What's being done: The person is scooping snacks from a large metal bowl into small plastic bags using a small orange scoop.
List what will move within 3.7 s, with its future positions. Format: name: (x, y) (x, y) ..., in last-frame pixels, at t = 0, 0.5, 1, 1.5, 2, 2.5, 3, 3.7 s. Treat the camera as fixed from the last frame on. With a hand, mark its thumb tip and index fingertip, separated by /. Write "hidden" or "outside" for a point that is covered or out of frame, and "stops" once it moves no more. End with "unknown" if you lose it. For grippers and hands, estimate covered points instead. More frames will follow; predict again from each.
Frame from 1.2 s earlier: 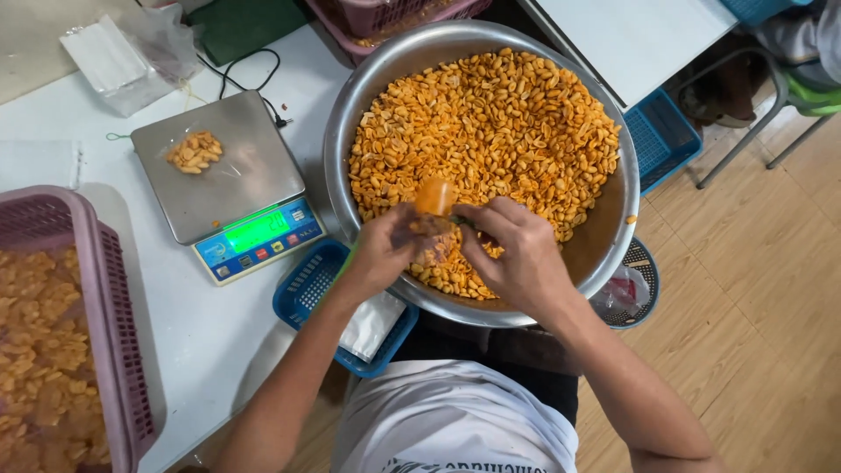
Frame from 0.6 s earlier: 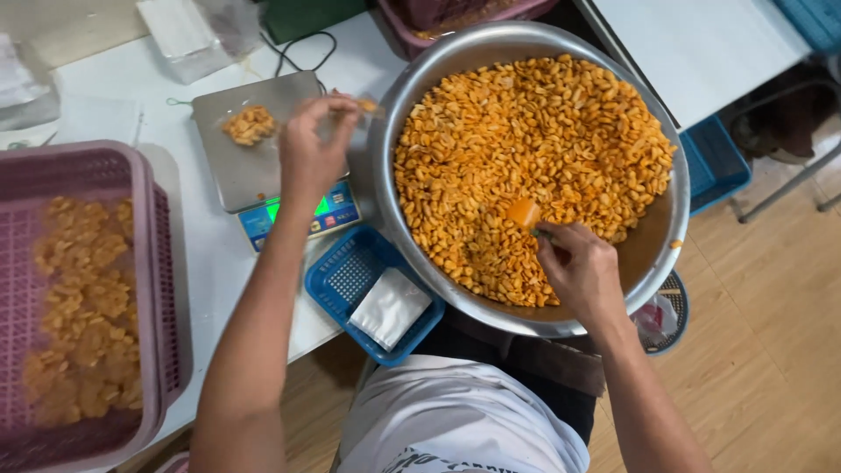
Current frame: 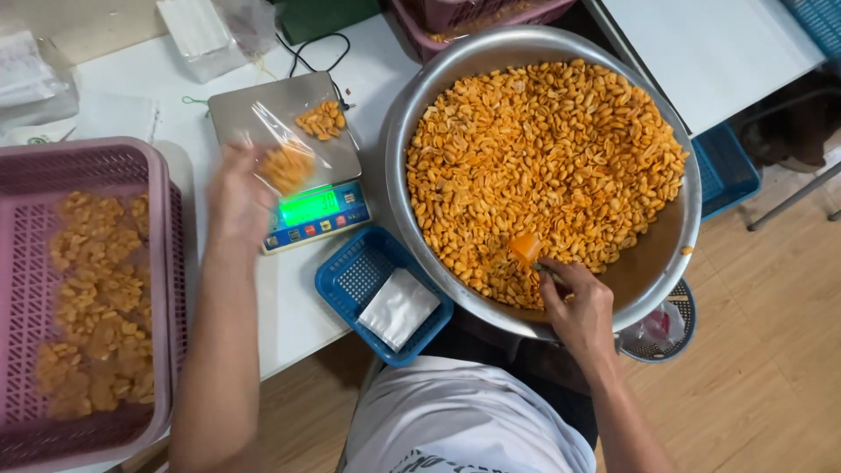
small orange scoop: (526, 248) (528, 250) (523, 248) (521, 255) (534, 193) (482, 270) (518, 216) (564, 192)
small clear plastic snack bag: (284, 164) (483, 263) (513, 305) (50, 342) (66, 379) (66, 379) hidden hidden
small clear plastic snack bag: hidden hidden hidden hidden hidden (377, 270) (448, 232) (501, 249)
left hand: (260, 143)/(267, 145) (479, 237)/(480, 241) (509, 269)/(517, 273) (54, 370)/(56, 365) (392, 296)/(371, 277) (375, 273)/(368, 274) (452, 241)/(450, 236) (501, 237)/(506, 228)
right hand: (543, 276)/(539, 261) (544, 275)/(540, 260) (539, 279)/(541, 263) (540, 282)/(537, 266) (543, 226)/(544, 226) (509, 270)/(498, 266) (556, 227)/(540, 221) (577, 229)/(571, 217)

